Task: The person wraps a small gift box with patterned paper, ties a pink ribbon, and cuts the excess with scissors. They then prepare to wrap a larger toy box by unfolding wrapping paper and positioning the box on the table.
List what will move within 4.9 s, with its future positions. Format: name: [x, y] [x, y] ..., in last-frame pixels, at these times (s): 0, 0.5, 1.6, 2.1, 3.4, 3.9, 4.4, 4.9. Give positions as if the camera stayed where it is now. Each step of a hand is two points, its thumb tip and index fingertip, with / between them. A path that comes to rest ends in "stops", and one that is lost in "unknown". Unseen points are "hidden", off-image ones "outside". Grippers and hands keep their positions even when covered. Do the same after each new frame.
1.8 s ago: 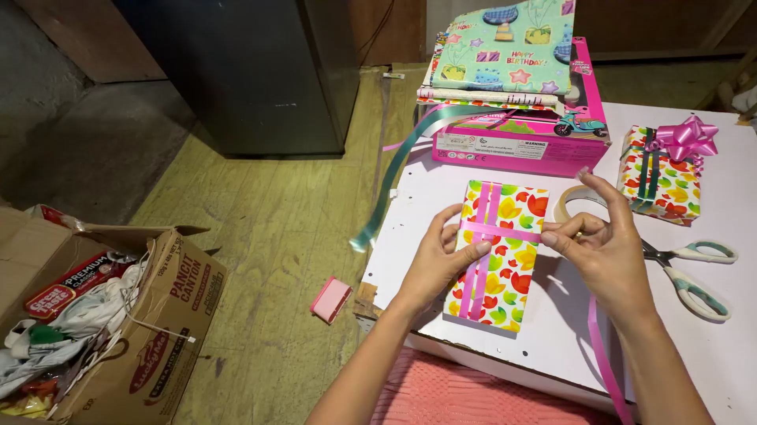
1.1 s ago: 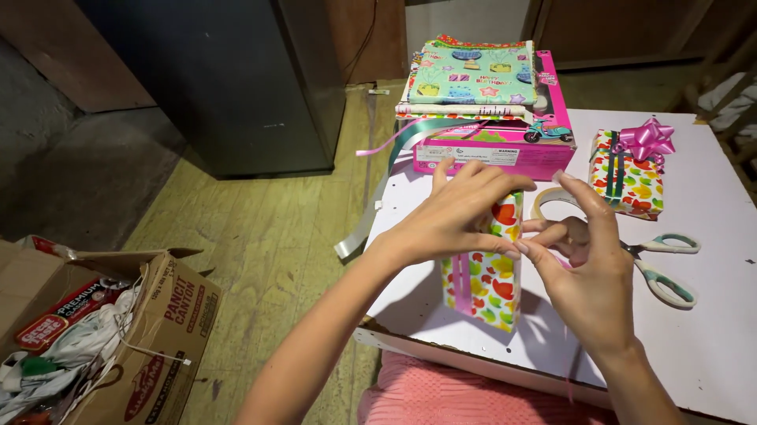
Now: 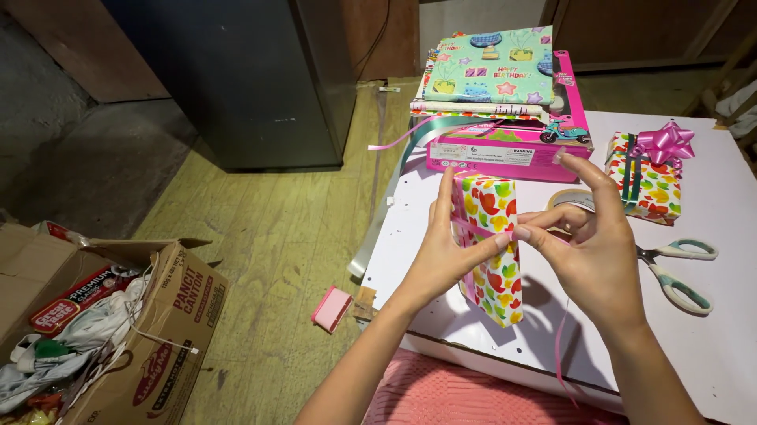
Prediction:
small leaf-patterned gift with pink ribbon bands: [488, 248] [485, 245] [499, 246] [509, 249] [527, 249] stops
length of pink ribbon: [559, 342] [516, 243] [655, 339] [602, 356] [673, 377] [681, 366] [661, 364] [649, 368]
left hand: [505, 241]/[442, 168] [491, 236]/[446, 167] [517, 242]/[463, 166] [530, 249]/[473, 168] [549, 256]/[490, 171] stops
right hand: [520, 231]/[562, 163] [529, 250]/[533, 207] [552, 253]/[554, 235] [547, 256]/[561, 211] [567, 268]/[573, 251] [568, 269]/[565, 258] [573, 265]/[563, 254] [575, 259]/[589, 255]

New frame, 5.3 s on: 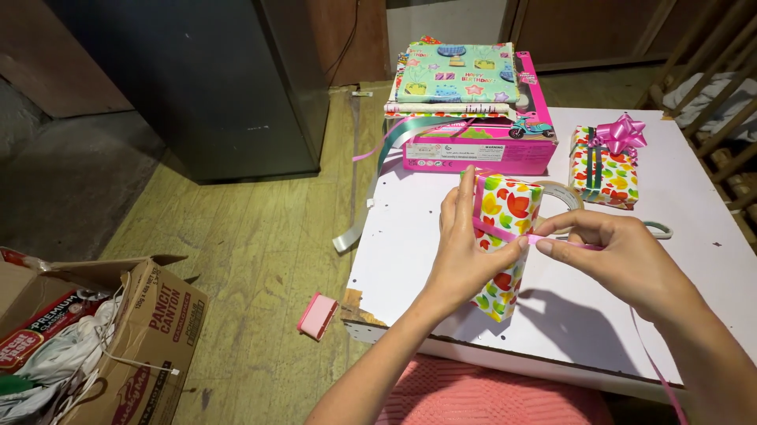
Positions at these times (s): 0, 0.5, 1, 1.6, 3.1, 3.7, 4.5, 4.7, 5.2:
small leaf-patterned gift with pink ribbon bands: [504, 241] [508, 233] [510, 222] [517, 215] [495, 217] [489, 222] [490, 230] [497, 246] [498, 251]
length of pink ribbon: [648, 352] [585, 333] [569, 333] [562, 327] [597, 327] [614, 345] [585, 338] [586, 341] [602, 327]
left hand: [526, 244]/[466, 169] [539, 265]/[460, 180] [535, 259]/[453, 201] [529, 255]/[472, 196] [519, 251]/[466, 201] [517, 256]/[462, 206] [514, 256]/[466, 210] [514, 260]/[481, 219] [509, 240]/[474, 205]
right hand: [545, 247]/[537, 238] [552, 233]/[540, 229] [569, 238]/[559, 232] [571, 237]/[562, 230] [546, 231]/[539, 230] [534, 231]/[528, 237] [533, 234]/[540, 242] [532, 236]/[540, 242] [524, 242]/[531, 246]

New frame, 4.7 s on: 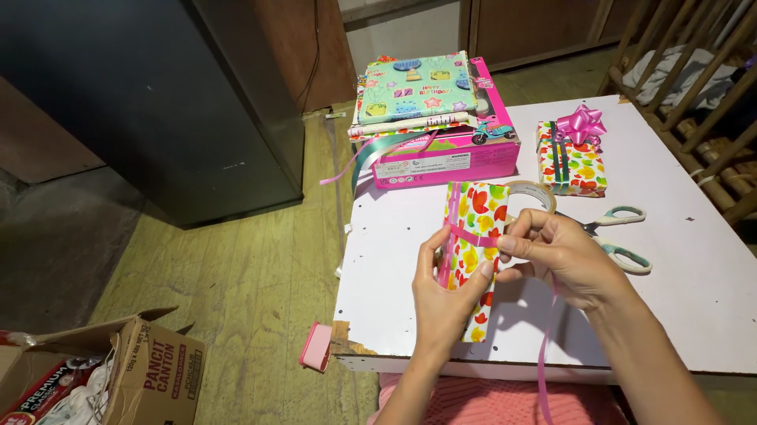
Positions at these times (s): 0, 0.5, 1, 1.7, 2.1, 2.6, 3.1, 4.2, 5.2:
small leaf-patterned gift with pink ribbon bands: [473, 254] [475, 259] [441, 246] [438, 250] [441, 246] [441, 250] [461, 258] [478, 257] [476, 258]
length of pink ribbon: [543, 348] [544, 338] [539, 251] stops
white and teal scissors: [601, 233] [601, 233] [601, 233] [597, 246] [627, 242] [528, 293] [509, 284] [517, 268] [524, 270]
left hand: [488, 267]/[454, 230] [482, 247]/[446, 217] [444, 222]/[417, 214] [437, 220]/[443, 228] [432, 221]/[435, 216] [424, 224]/[432, 223] [438, 231]/[458, 225] [460, 233]/[446, 209] [466, 236]/[436, 211]
right hand: [505, 240]/[514, 244] [497, 247]/[505, 249] [583, 232]/[588, 210] [615, 271]/[602, 237] [641, 266]/[629, 238] [516, 324]/[510, 283] [506, 310]/[500, 264] [521, 300]/[511, 246] [521, 303]/[520, 249]

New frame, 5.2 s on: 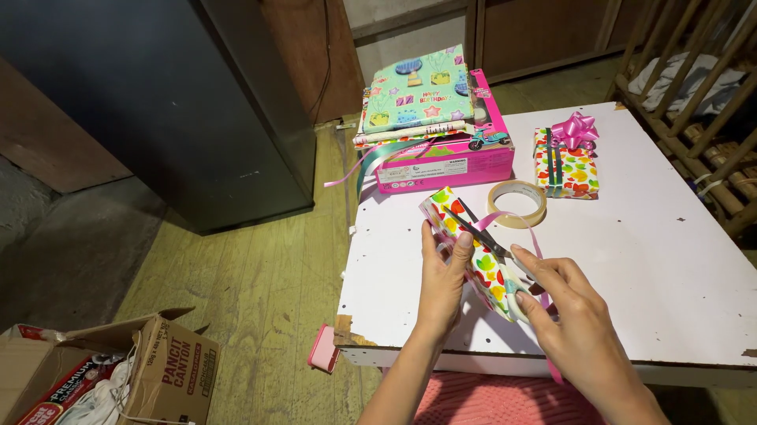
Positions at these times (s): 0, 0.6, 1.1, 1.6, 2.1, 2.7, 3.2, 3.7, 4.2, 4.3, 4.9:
small leaf-patterned gift with pink ribbon bands: [475, 257] [476, 258] [475, 258] [476, 261] [477, 258] [478, 260] [476, 257] [465, 259] [439, 252] [443, 257] [444, 251]
white and teal scissors: [504, 257] [500, 257] [497, 258] [498, 261] [497, 257] [498, 257] [510, 251] [548, 236] [581, 235] [580, 234] [581, 246]
left hand: [464, 235]/[438, 213] [463, 234]/[440, 213] [462, 235]/[447, 213] [460, 235]/[445, 215] [467, 234]/[448, 212] [467, 236]/[451, 214] [459, 235]/[455, 224] [454, 231]/[435, 222] [470, 249]/[412, 208] [439, 221]/[402, 204] [441, 251]/[413, 226]
right hand: [519, 299]/[516, 247] [516, 301]/[514, 249] [513, 301]/[510, 251] [512, 301]/[509, 254] [513, 302]/[510, 254] [513, 300]/[508, 254] [521, 288]/[522, 245] [552, 266]/[565, 230] [594, 264]/[605, 229] [588, 256]/[589, 228] [473, 246]/[481, 216]

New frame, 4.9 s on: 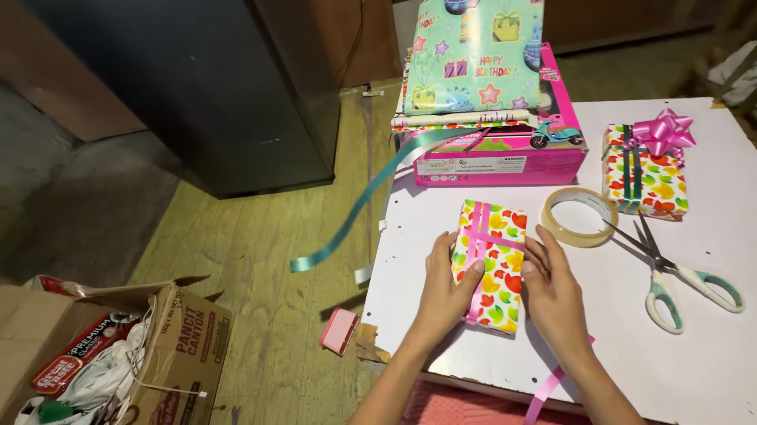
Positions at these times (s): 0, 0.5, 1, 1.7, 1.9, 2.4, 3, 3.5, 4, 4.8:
small leaf-patterned gift with pink ribbon bands: [490, 266] [512, 251] [511, 258] [507, 280] [501, 274] stops
length of pink ribbon: [542, 396] [542, 396] [542, 396] outside outside [478, 375] [513, 204] [452, 234] [463, 212] [400, 237]
left hand: [484, 263]/[454, 228] [506, 237]/[493, 209] [473, 223]/[493, 224] [492, 257]/[482, 235] [526, 297]/[524, 283] [516, 284]/[527, 276] [382, 209]/[382, 215] [441, 212]/[429, 189] [461, 215]/[463, 219] [474, 225]/[468, 211]
right hand: [523, 262]/[536, 226] [511, 231]/[563, 181] [544, 224]/[532, 212] [573, 370]/[570, 362] [563, 357]/[566, 350] [594, 259]/[592, 255] [653, 194]/[650, 192] [567, 216]/[565, 217] [551, 197]/[552, 201] [511, 195]/[514, 196]

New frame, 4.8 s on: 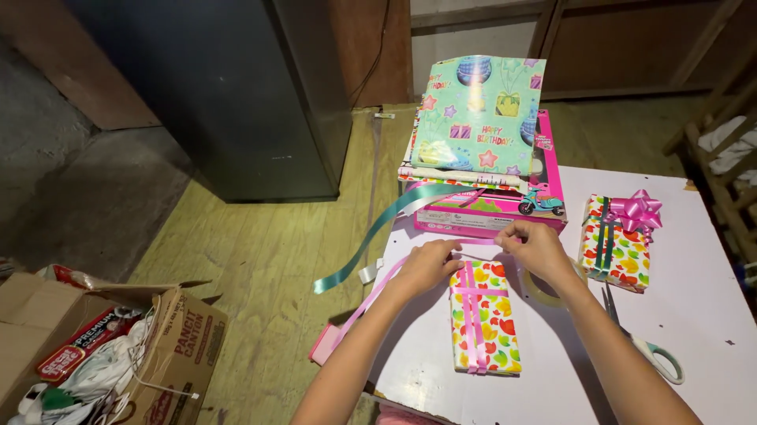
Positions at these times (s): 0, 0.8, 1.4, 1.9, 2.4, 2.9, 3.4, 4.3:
small leaf-patterned gift with pink ribbon bands: [484, 318] [484, 318] [484, 318] [484, 318] [484, 318] [484, 318] [484, 318] [508, 308]
length of pink ribbon: [393, 272] [426, 262] [446, 216] [497, 195] [507, 194] hidden hidden [395, 207]
left hand: [462, 266]/[458, 251] [490, 201]/[497, 148] [484, 185]/[491, 165] [496, 185]/[497, 165] [489, 187]/[496, 166] [475, 181]/[488, 166] [469, 183]/[489, 168] [473, 184]/[483, 171]
right hand: [499, 240]/[502, 241] [513, 228]/[513, 222] [517, 192]/[523, 195] [511, 205]/[519, 209] [515, 187]/[517, 195] [542, 185]/[538, 213] [534, 177]/[535, 205] [487, 306]/[527, 247]

